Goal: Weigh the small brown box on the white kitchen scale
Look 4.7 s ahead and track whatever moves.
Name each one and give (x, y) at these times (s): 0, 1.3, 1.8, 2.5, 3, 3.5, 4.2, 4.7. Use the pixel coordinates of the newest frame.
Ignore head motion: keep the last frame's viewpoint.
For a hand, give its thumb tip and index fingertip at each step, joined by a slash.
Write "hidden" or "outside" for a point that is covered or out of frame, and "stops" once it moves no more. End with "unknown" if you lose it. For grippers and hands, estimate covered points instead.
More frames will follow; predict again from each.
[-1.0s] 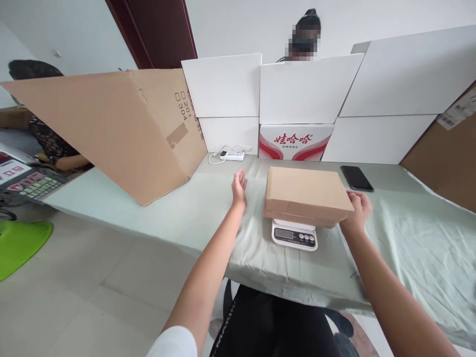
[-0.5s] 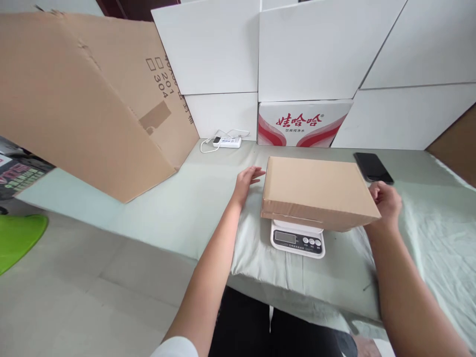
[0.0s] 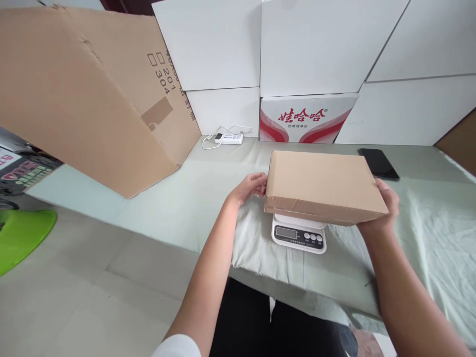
small brown cardboard box: (323, 187) (309, 155) (307, 160) (307, 160) (308, 161) (308, 160) (316, 163) (318, 188)
left hand: (270, 177)/(263, 187) (272, 167)/(272, 159) unknown
right hand: (372, 182)/(372, 197) (319, 176)/(333, 166) (317, 180)/(331, 168) (320, 183)/(332, 166) (319, 182)/(331, 164) (318, 182)/(333, 162) (331, 195)/(374, 168) (337, 218)/(374, 196)

